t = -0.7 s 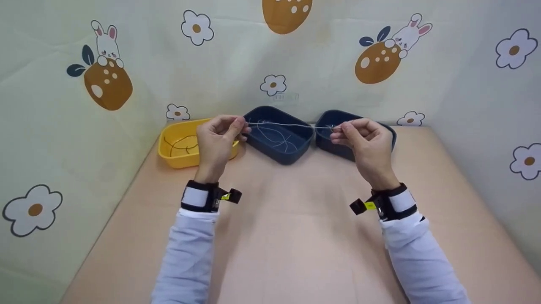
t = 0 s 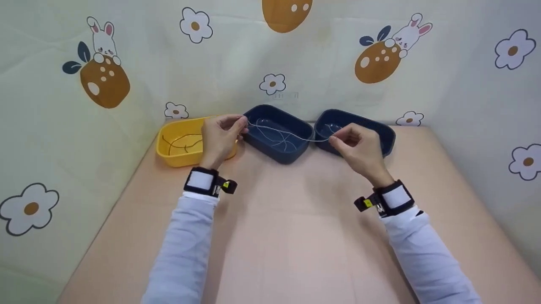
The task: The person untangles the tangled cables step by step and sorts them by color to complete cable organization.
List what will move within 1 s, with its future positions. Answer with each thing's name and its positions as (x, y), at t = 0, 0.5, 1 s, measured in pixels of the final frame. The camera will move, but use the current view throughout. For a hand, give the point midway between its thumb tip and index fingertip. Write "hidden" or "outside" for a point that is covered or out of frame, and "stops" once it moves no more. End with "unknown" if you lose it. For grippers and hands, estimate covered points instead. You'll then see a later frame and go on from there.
right hand: (328, 141) (305, 135) (299, 135)

